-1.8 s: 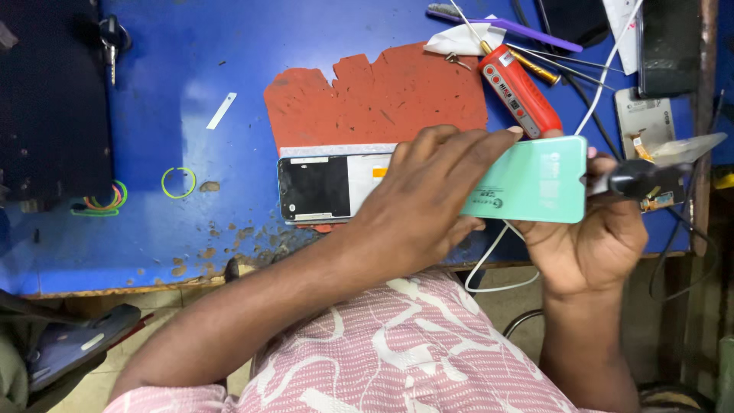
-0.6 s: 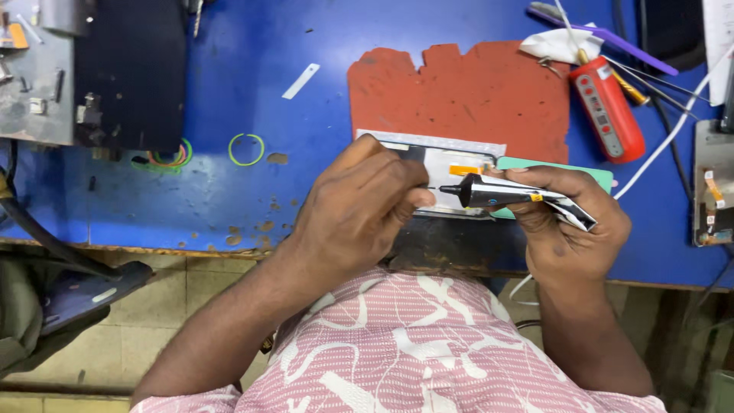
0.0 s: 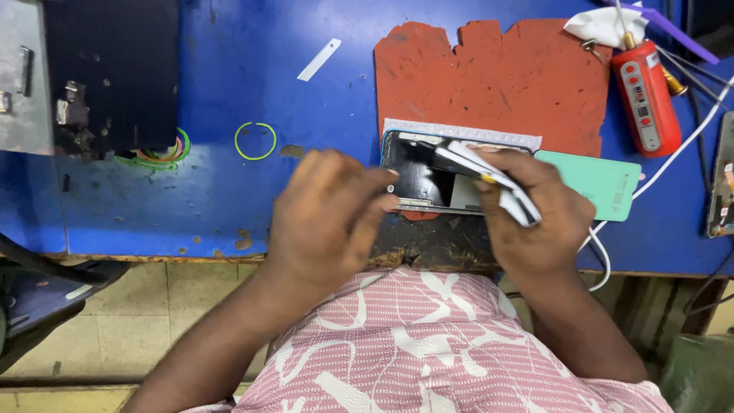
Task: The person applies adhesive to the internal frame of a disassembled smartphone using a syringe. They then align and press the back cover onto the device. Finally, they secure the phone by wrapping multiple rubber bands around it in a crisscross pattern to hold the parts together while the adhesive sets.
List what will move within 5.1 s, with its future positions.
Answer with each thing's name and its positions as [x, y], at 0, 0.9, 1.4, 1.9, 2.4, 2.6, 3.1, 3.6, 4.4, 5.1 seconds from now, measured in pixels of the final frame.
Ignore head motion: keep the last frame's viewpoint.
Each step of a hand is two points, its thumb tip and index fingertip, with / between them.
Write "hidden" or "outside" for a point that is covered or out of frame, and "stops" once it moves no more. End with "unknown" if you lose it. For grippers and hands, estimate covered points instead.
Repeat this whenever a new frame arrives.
black and white glue tube with yellow label: [482, 172] [447, 174] [446, 172] [451, 174] [456, 174] [460, 175] [472, 175] [483, 175] [497, 178] [508, 181]
left hand: [391, 201]/[385, 176] [403, 220]/[414, 177] stops
right hand: [482, 174]/[497, 151] [459, 186]/[452, 146] [458, 185]/[452, 145] [461, 185]/[458, 146] [465, 188]/[463, 148] [471, 188]/[467, 149] [480, 180]/[476, 142] [495, 183]/[491, 151] [509, 188]/[504, 152] [519, 190]/[516, 155]

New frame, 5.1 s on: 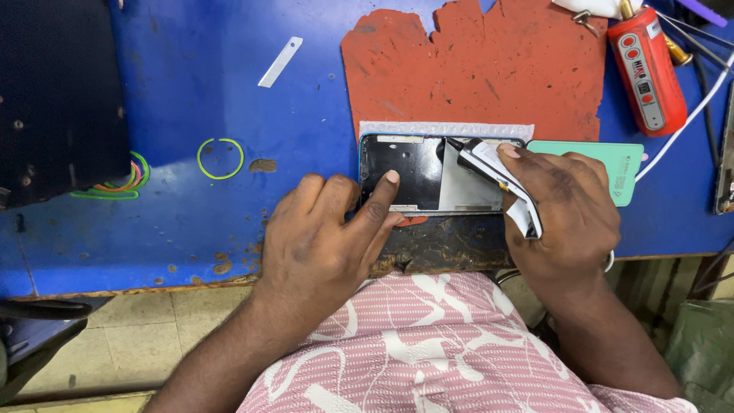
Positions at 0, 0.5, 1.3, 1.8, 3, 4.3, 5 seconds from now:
black and white glue tube with yellow label: [501, 177] [510, 176] [529, 178] [548, 174] [554, 188] [436, 172] [433, 189]
left hand: [394, 226]/[393, 178] [393, 223]/[393, 177] [392, 224]/[391, 175] [391, 222]/[391, 173] [395, 223]/[394, 177] [371, 225]/[350, 191] unknown
right hand: [514, 184]/[509, 150] [523, 188]/[520, 151] [538, 183]/[541, 151] [559, 181]/[561, 150] [557, 217]/[575, 176] [448, 184]/[437, 148] [447, 199]/[435, 164]

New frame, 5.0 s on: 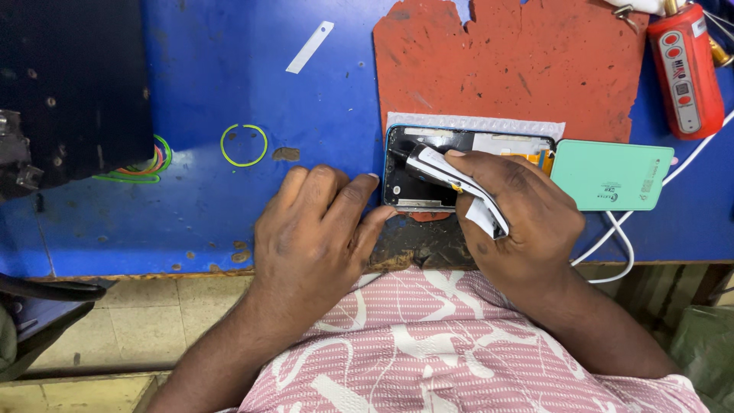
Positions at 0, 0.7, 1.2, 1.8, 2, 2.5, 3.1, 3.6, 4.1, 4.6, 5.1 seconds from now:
black and white glue tube with yellow label: [454, 179] [454, 191] [458, 190] [455, 198] [455, 201] [452, 206] [449, 213] [449, 221] [453, 219] [464, 206] [479, 202]
right hand: [466, 190]/[459, 153] [466, 200]/[458, 165] [467, 200]/[463, 164] [464, 211]/[456, 174] [465, 212]/[454, 177] [462, 217]/[453, 183] [459, 222]/[448, 187] [457, 232]/[445, 191] [459, 227]/[446, 195] [470, 228]/[455, 188] [486, 225]/[470, 184]

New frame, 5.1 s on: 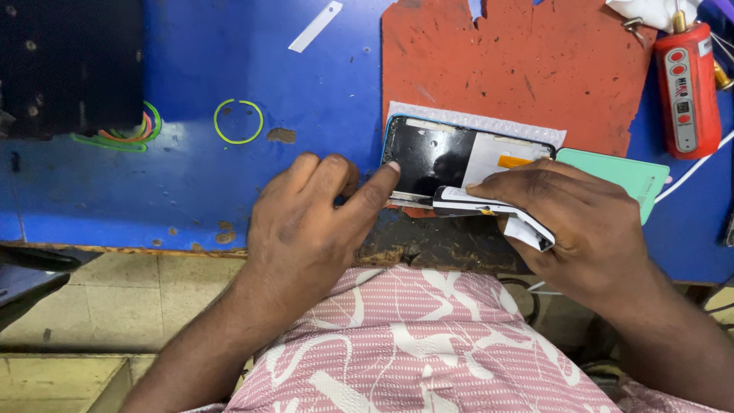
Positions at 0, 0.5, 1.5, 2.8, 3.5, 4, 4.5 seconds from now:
phone display panel with mint-green backing: [608, 186] [608, 186] [608, 186] [608, 186] [638, 168] [637, 134] [558, 105]
black and white glue tube with yellow label: [487, 206] [500, 205] [547, 224] [722, 219] outside [675, 221] [598, 202]
left hand: [374, 207]/[391, 171] [373, 209]/[398, 166] [372, 207]/[383, 166] [404, 211]/[413, 167] [560, 197]/[651, 116] [516, 213]/[596, 32] [522, 226]/[546, 43]
right hand: [492, 231]/[480, 188] [508, 230]/[495, 186] [575, 235]/[545, 200] [704, 226]/[711, 185] outside [679, 222]/[726, 211] [606, 187]/[650, 172]

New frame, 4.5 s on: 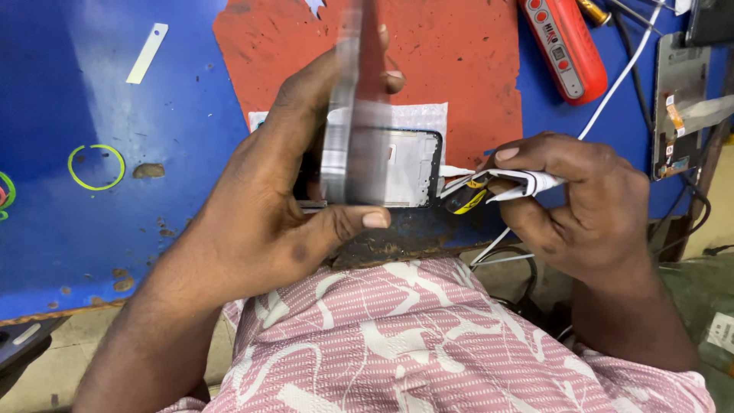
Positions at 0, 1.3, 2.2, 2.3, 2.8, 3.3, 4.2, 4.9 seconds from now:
phone display panel with mint-green backing: [358, 120] [327, 124] [332, 127] [334, 130] [335, 134] [340, 136] [348, 148] [351, 146]
black and white glue tube with yellow label: [495, 186] [487, 180] [488, 158] [490, 157] [496, 151] [491, 144] [501, 111] [606, 19]
left hand: [395, 231]/[360, 58] [394, 217]/[369, 82] [387, 222]/[378, 112] [387, 223]/[376, 104] [392, 223]/[375, 103] [392, 226]/[360, 67] [400, 232]/[372, 64] [397, 227]/[378, 70]
right hand: [504, 169]/[527, 150] [486, 172]/[509, 145] [488, 154]/[507, 122] [489, 154]/[507, 120] [503, 140]/[521, 109] [491, 142]/[513, 107] [522, 111]/[530, 81] [628, 51]/[634, 25]

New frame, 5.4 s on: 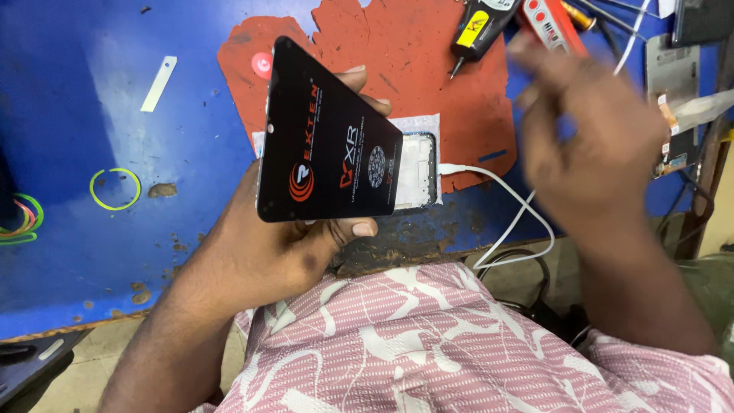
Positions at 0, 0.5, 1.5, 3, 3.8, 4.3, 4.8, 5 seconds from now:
phone display panel with mint-green backing: [328, 145] [323, 138] [328, 137] [382, 138] [533, 156] [520, 160] [511, 166] [503, 166]
left hand: [384, 217]/[374, 117] [384, 212]/[378, 127] [387, 209]/[379, 122] [405, 222]/[385, 67] [375, 217]/[400, 130] [467, 269]/[483, 223] [425, 213]/[449, 104] [472, 250]/[497, 159]
right hand: [534, 89]/[528, 62] [473, 203]/[446, 174] [466, 203]/[450, 197] [412, 222]/[440, 148] [436, 216]/[479, 102] [457, 191]/[476, 92] [421, 200]/[479, 81] [440, 194]/[487, 73]

